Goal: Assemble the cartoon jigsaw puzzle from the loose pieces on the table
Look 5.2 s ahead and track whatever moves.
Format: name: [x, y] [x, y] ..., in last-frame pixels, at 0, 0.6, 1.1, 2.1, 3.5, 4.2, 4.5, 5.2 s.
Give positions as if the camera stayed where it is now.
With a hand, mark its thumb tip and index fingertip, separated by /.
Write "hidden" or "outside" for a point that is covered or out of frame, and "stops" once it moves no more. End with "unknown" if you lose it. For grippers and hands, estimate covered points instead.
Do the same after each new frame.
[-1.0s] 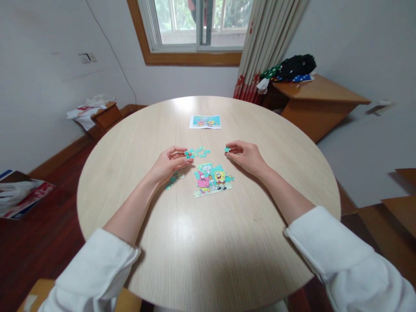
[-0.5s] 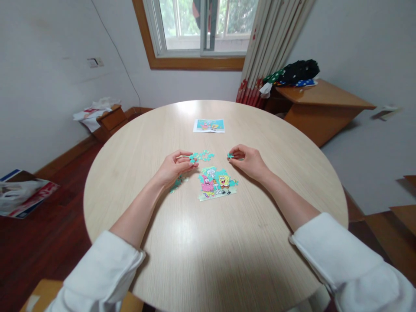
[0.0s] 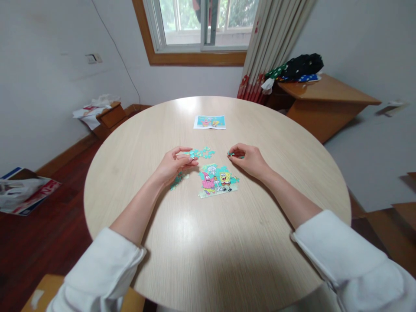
left hand: [194, 158]/[192, 151] [195, 160]/[191, 152] [196, 160]/[190, 151] [200, 163]/[192, 155] [198, 165]/[192, 158] stops

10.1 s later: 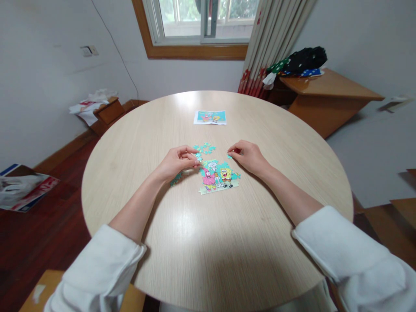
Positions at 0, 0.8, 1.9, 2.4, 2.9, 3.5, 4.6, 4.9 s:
left hand: [200, 162]/[197, 155] [199, 162]/[198, 154] [198, 161]/[198, 151] [196, 159]/[198, 149] [192, 155]/[191, 149] [200, 159]/[198, 149] [198, 162]/[202, 154] [201, 164]/[202, 158]
right hand: [229, 153]/[227, 155] [229, 154]/[227, 155] [229, 153]/[227, 156] [229, 153]/[227, 156] [230, 153]/[226, 156] [228, 152]/[224, 155] [217, 162]/[213, 162] [218, 164]/[213, 162]

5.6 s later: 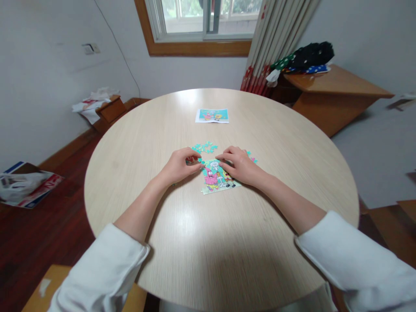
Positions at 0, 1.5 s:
right hand: [219, 163]/[215, 161] [217, 164]/[205, 157]

